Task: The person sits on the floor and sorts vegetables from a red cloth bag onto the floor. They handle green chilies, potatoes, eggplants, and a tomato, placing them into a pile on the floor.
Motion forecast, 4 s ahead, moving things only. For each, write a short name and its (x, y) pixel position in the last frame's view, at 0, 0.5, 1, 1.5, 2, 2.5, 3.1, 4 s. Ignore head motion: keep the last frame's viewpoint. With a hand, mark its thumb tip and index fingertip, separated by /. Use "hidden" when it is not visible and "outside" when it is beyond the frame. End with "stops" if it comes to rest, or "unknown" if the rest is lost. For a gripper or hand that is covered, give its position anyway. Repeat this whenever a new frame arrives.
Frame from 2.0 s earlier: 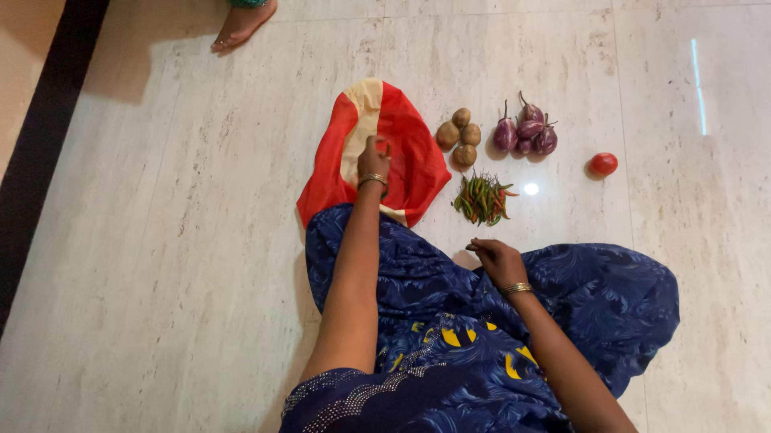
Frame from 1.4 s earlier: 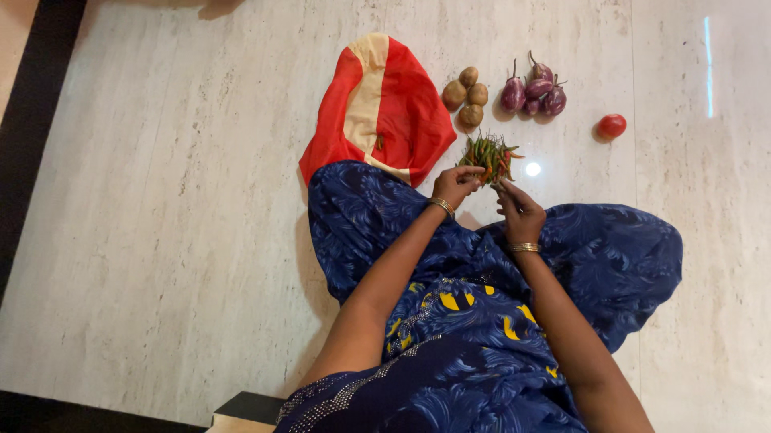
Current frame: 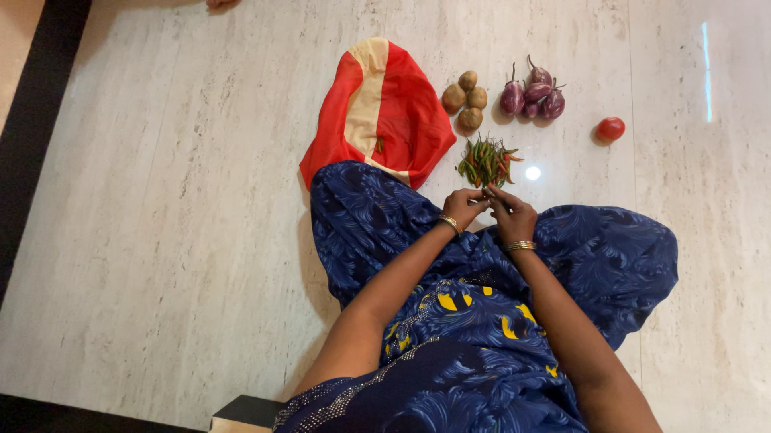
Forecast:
small bunch of dark green chilies: (487, 196) (488, 195) (480, 199) (484, 208) (471, 214) (471, 218) (473, 220) (486, 195)
left hand: (487, 204)/(487, 196) (485, 202)/(488, 186) (476, 195)/(482, 187) (488, 196)/(488, 192) (490, 163)/(493, 150) (414, 113)/(411, 101) (392, 157)/(390, 150) (468, 167)/(472, 154)
right hand: (493, 198)/(494, 185) (494, 198)/(494, 186) (485, 203)/(485, 194) (485, 211)/(481, 205) (478, 219)/(473, 209) (476, 222)/(473, 213) (479, 224)/(474, 214) (492, 200)/(491, 188)

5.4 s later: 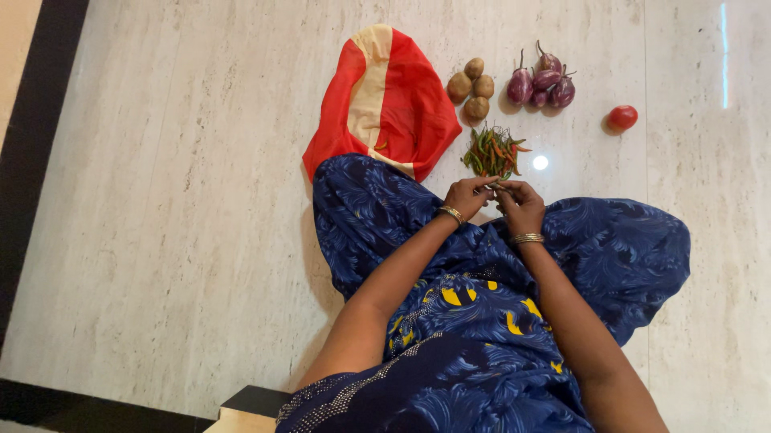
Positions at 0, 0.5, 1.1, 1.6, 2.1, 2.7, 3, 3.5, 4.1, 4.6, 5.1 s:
small bunch of dark green chilies: (496, 186) (491, 194) (495, 194) (492, 196) (483, 203) (480, 211) (478, 213) (479, 217) (490, 196) stops
left hand: (491, 193)/(496, 178) (483, 189)/(485, 181) (487, 187)/(486, 189) (488, 187)/(487, 188) (486, 170)/(481, 170) (456, 118)/(456, 113) (386, 138)/(387, 131) (389, 144)/(390, 143) (471, 171)/(475, 165) (486, 200)/(491, 182) (487, 194)/(490, 181)
right hand: (500, 190)/(502, 184) (490, 198)/(491, 193) (495, 197)/(497, 192) (491, 199)/(494, 194) (486, 206)/(488, 200) (482, 214)/(482, 208) (482, 216)/(484, 209) (482, 220)/(483, 212) (494, 199)/(500, 192) stops

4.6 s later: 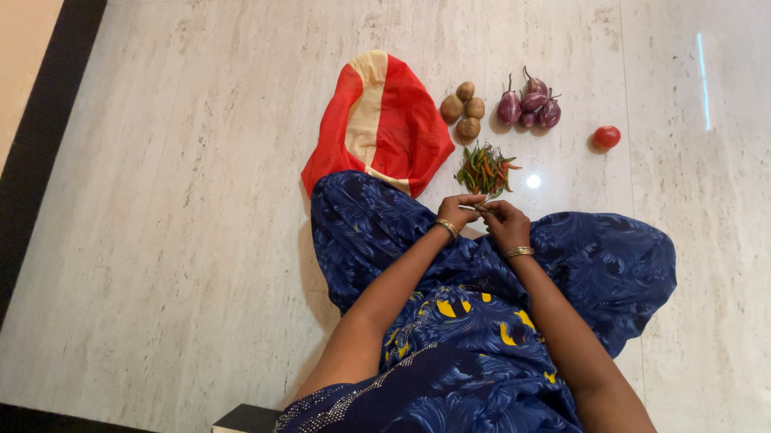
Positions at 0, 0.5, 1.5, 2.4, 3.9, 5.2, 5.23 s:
small bunch of dark green chilies: (481, 208) (480, 206) (488, 202) (484, 204) (480, 211) (468, 223) (469, 224)
left hand: (478, 214)/(483, 197) (479, 208)/(482, 196) (482, 211)/(483, 200) (479, 213)/(482, 202) (480, 200)/(485, 199) (393, 149)/(389, 148) (389, 153)/(385, 152)
right hand: (484, 212)/(486, 207) (484, 211)/(486, 206) (492, 204)/(493, 201) (489, 208)/(490, 203) (485, 212)/(486, 206) (473, 228)/(472, 220) (474, 228)/(472, 220)

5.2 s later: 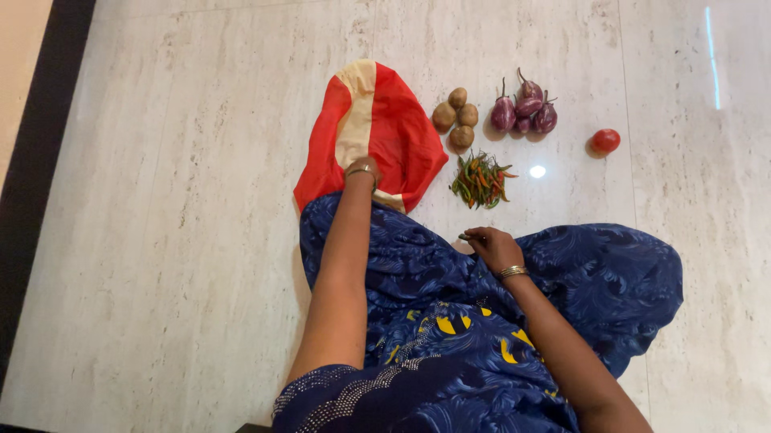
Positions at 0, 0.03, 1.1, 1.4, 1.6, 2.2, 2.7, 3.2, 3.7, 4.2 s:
small bunch of dark green chilies: (465, 237) (465, 238) (464, 238) (464, 239) (465, 238) (468, 234) (497, 209) (487, 209) stops
left hand: (387, 160)/(384, 160) (384, 165)/(380, 164) (385, 189)/(382, 184) (403, 182)/(405, 161) (404, 184)/(404, 174) (420, 164)/(422, 152) (473, 206)/(476, 197) (482, 209)/(481, 205) (481, 207)/(480, 194) (486, 212)/(487, 201)
right hand: (470, 242)/(468, 233) (470, 242)/(469, 234) (468, 243)/(468, 235) (467, 242)/(467, 235) (468, 243)/(468, 234) (473, 237)/(472, 228) (501, 215)/(503, 202) (490, 216)/(492, 202) (488, 216)/(488, 206) (496, 214)/(495, 202)

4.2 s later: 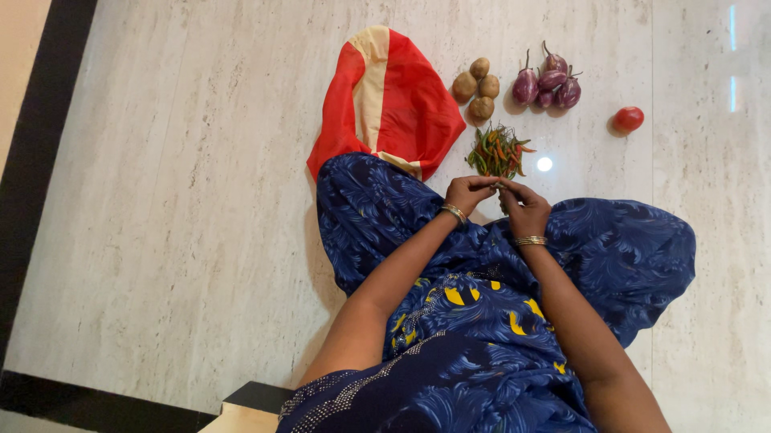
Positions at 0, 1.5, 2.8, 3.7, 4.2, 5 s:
pile of green and red chilies: (499, 153) (499, 153) (499, 153) (499, 153) (489, 137) (511, 149)
small bunch of dark green chilies: (499, 185) (483, 200) hidden hidden hidden hidden
left hand: (495, 189)/(497, 179) (484, 189)/(484, 186) (357, 127)/(340, 113) (332, 127)/(330, 117) (347, 122)/(344, 116) (347, 116)/(344, 112)
right hand: (505, 189)/(505, 178) (487, 205)/(486, 197) (451, 218)/(446, 203) (451, 225)/(460, 226) (455, 149)/(499, 118) (506, 157)/(513, 143)

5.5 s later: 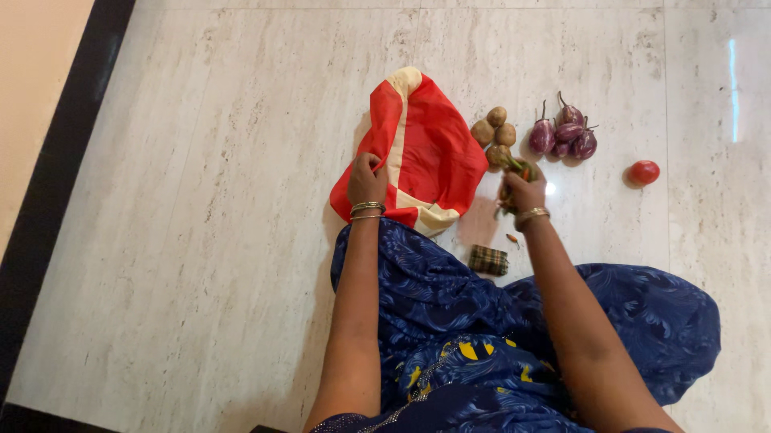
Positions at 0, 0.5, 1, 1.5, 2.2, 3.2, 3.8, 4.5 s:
pile of green and red chilies: (517, 182) (419, 176) stops
red tomato: (644, 172) (644, 172) (644, 172) (644, 172) (644, 172) (611, 212) (540, 231) hidden
right hand: (505, 176)/(510, 162) (520, 191)/(525, 172) (527, 236)/(521, 228) (516, 215)/(524, 212) (593, 214)/(640, 171) (598, 215)/(603, 205) (525, 237)/(535, 224) (497, 177)/(500, 146)

